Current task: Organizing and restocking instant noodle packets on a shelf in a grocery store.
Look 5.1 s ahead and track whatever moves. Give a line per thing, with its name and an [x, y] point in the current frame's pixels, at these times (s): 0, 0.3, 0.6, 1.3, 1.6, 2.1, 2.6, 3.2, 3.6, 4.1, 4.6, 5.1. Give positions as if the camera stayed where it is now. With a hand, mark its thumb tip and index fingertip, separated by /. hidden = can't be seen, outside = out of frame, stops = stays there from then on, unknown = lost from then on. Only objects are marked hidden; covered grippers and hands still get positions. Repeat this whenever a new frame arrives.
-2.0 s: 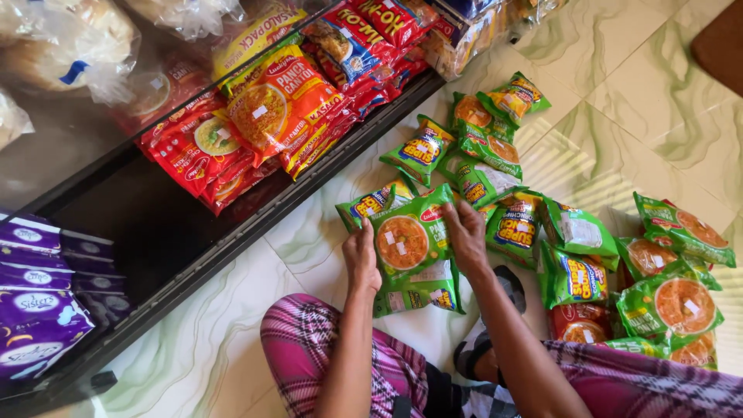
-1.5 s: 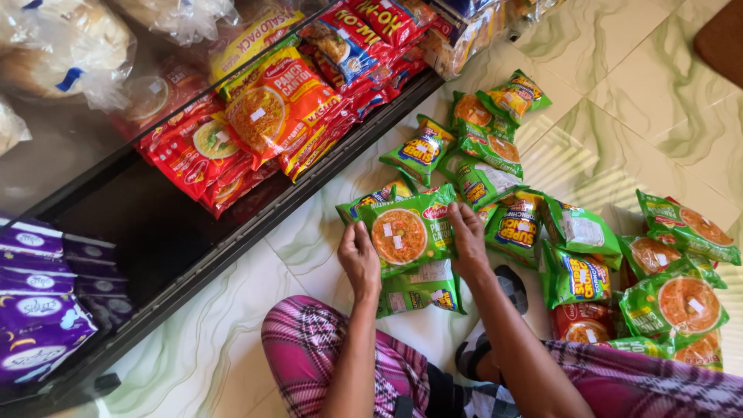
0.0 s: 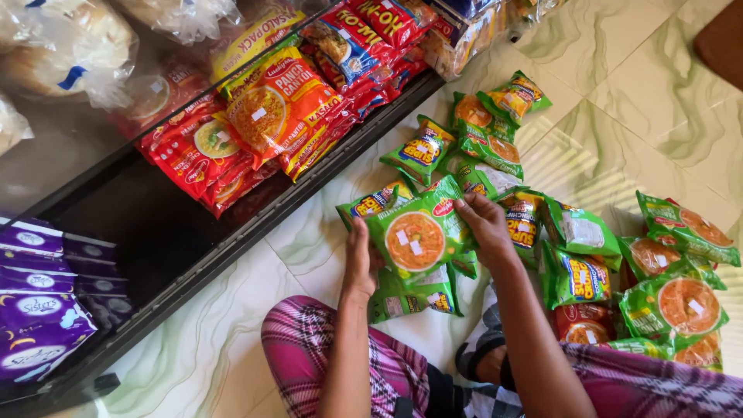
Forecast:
green Pancit Canton noodle packet: [421, 232] [425, 217] [428, 219] [433, 234] [433, 235] [386, 204] [297, 226] [174, 253] [153, 238] [151, 225] [155, 230] [142, 230]
left hand: [360, 222]/[377, 218] [389, 228]/[391, 215] [403, 235]/[403, 222] [417, 250]/[413, 235] [417, 252]/[413, 235] [381, 239]/[362, 208] [291, 268]/[264, 237] [177, 285]/[147, 264] [150, 266]/[127, 249] [151, 247]/[133, 236] [159, 250]/[148, 249] [161, 258]/[109, 247]
right hand: [457, 202]/[455, 203] [507, 199]/[476, 197] [449, 208]/[442, 201] [490, 187]/[473, 187] [476, 189]/[472, 183] [417, 225]/[414, 201] [339, 239]/[333, 214] [216, 253]/[211, 226] [190, 239]/[190, 217] [197, 241]/[189, 200] [197, 239]/[185, 208] [179, 246]/[157, 225]

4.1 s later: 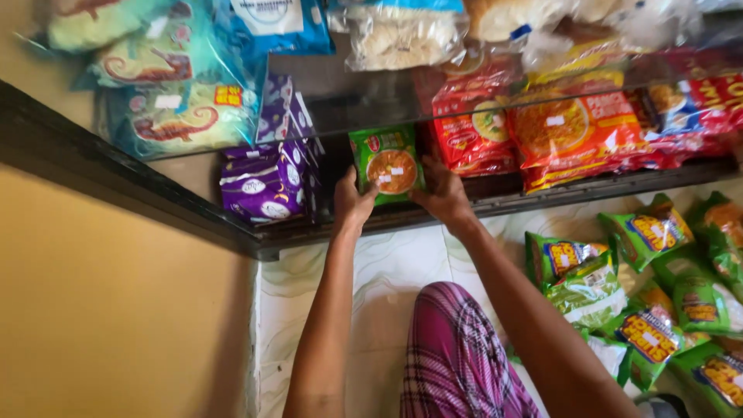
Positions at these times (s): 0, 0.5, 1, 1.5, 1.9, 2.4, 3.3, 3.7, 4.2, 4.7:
green Pancit Canton noodle packet: [387, 163] [388, 168] [390, 164] [372, 145] [379, 126] [381, 120] [377, 127] [378, 137] [376, 137] [382, 125]
left hand: [380, 180]/[371, 163] [382, 185]/[371, 179] [382, 193]/[351, 162] [381, 178]/[390, 147] [391, 156]/[395, 131] [396, 150]/[399, 121] [393, 156]/[374, 151] [375, 158]/[355, 133] [360, 160]/[364, 135] [366, 158]/[375, 123]
right hand: [410, 195]/[420, 158] [413, 194]/[419, 164] [412, 193]/[412, 168] [407, 186]/[398, 152] [407, 167]/[407, 138] [406, 166]/[405, 143] [405, 170]/[400, 138] [398, 179]/[393, 149] [396, 185]/[396, 153] [403, 176]/[403, 156]

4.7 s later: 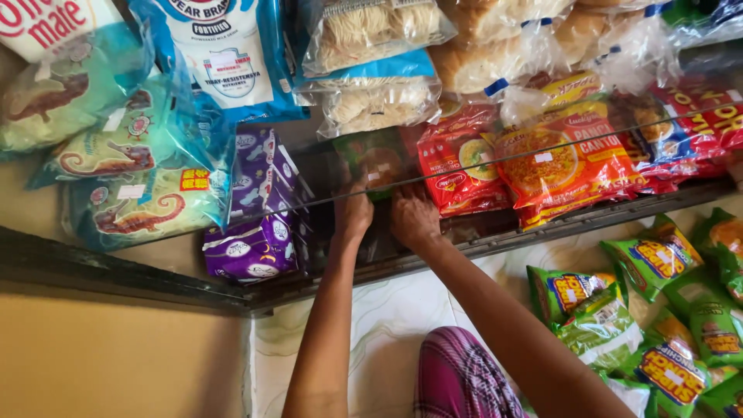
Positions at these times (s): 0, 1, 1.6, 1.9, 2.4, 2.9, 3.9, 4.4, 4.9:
green Pancit Canton noodle packet: [373, 161] [398, 166] stops
green Pancit Canton noodle packet: hidden outside outside outside outside outside [697, 296] [582, 329] [597, 346]
left hand: [359, 194]/[366, 160] [395, 229]/[391, 207] [402, 236]/[398, 218] [420, 245]/[417, 229] [540, 299]/[542, 279] [642, 339]/[643, 318] [661, 305]/[641, 275] [543, 314]/[541, 310] [580, 327]/[564, 304]
right hand: [397, 210]/[395, 190] [540, 271]/[528, 242] [599, 245]/[591, 226] [604, 253]/[597, 236] [649, 278]/[642, 270] outside [739, 308]/[735, 278] [620, 318]/[625, 315] [608, 339]/[608, 310]

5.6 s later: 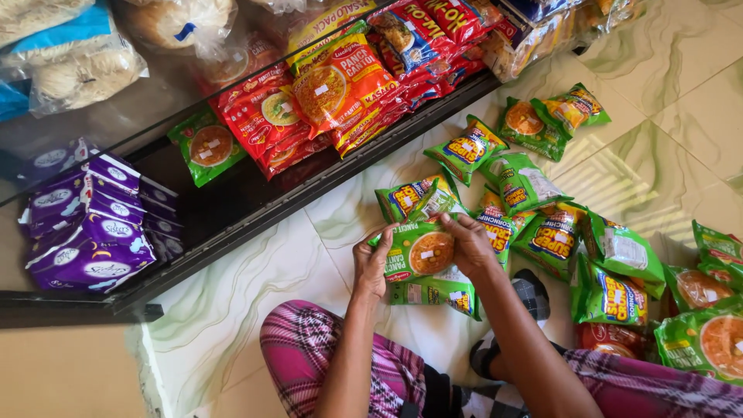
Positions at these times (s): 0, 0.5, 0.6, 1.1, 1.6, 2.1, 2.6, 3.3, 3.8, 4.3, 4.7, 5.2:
green Pancit Canton noodle packet: [418, 248] [426, 240] [421, 240] [423, 241] [430, 239] [427, 238] [427, 225] [428, 231] [421, 243] [425, 231] [432, 232] [419, 251]
left hand: [393, 232]/[400, 226] [394, 234]/[395, 235] [387, 234]/[388, 234] [381, 231]/[384, 234] [390, 230]/[388, 231] [388, 233]/[395, 251] [399, 232]/[399, 232] [393, 238]/[391, 240] [399, 234]/[401, 229] [397, 237]/[401, 228] [402, 246]/[401, 221] [399, 242]/[404, 221]
right hand: [444, 216]/[440, 219] [464, 208]/[461, 213] [460, 209]/[452, 213] [463, 211]/[465, 226] [468, 208]/[474, 217] [456, 218]/[459, 230] [465, 209]/[469, 216] [468, 211]/[470, 213] [436, 228]/[436, 219] [478, 197]/[461, 201] [461, 208]/[453, 206] [438, 219]/[431, 215]

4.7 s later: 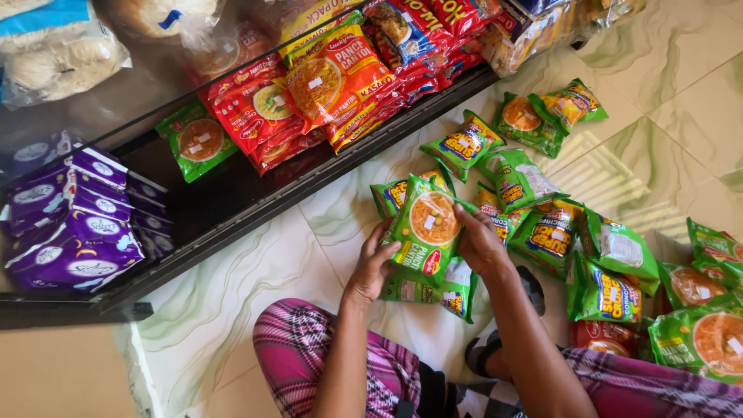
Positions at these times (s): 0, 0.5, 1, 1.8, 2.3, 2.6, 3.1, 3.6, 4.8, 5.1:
green Pancit Canton noodle packet: [427, 230] [415, 249] [412, 261] [410, 257] [406, 250] [412, 237] [414, 235] [412, 234] [409, 247] [410, 248]
left hand: [398, 244]/[397, 219] [394, 240]/[400, 219] [402, 237]/[403, 234] [381, 225]/[392, 231] [368, 225]/[382, 224] [385, 226]/[385, 219] [407, 234]/[399, 218] [402, 235]/[395, 217] [390, 226]/[396, 229] [388, 223]/[395, 226]
right hand: [457, 206]/[449, 204] [434, 217]/[427, 213] [412, 239]/[415, 226] [424, 221]/[416, 226] [421, 229]/[415, 217] [427, 221]/[418, 220] [433, 218]/[421, 217] [415, 230]/[419, 211] [423, 225]/[419, 220] [427, 221]/[420, 221]

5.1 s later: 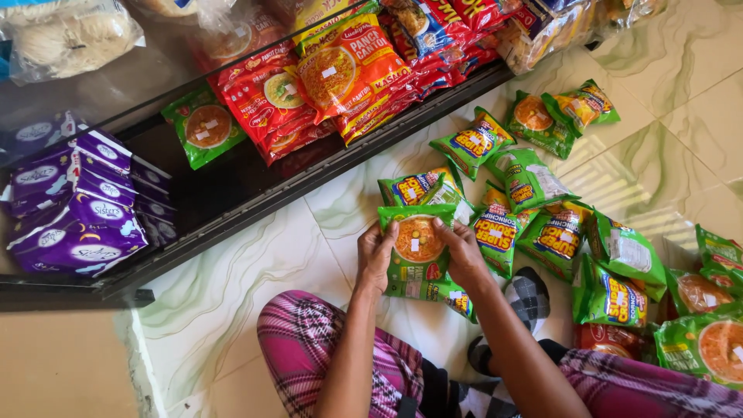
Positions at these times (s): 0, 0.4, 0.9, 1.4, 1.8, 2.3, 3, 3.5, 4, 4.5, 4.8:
green Pancit Canton noodle packet: [417, 247] [417, 252] [411, 243] [419, 231] [405, 215] [394, 203] [396, 202] [419, 222] [416, 231] stops
left hand: [396, 221]/[403, 225] [399, 224]/[405, 231] [386, 221]/[395, 227] [406, 230]/[407, 226] [398, 229]/[390, 211] [412, 235]/[389, 207] [412, 236]/[402, 213] [393, 226]/[392, 215] stops
right hand: [436, 221]/[428, 221] [431, 220]/[425, 221] [431, 225]/[426, 222] [441, 214]/[428, 214] [438, 221]/[431, 216] [447, 215]/[448, 218] [441, 213]/[442, 215] [465, 206]/[463, 195] [458, 212]/[458, 217] stops

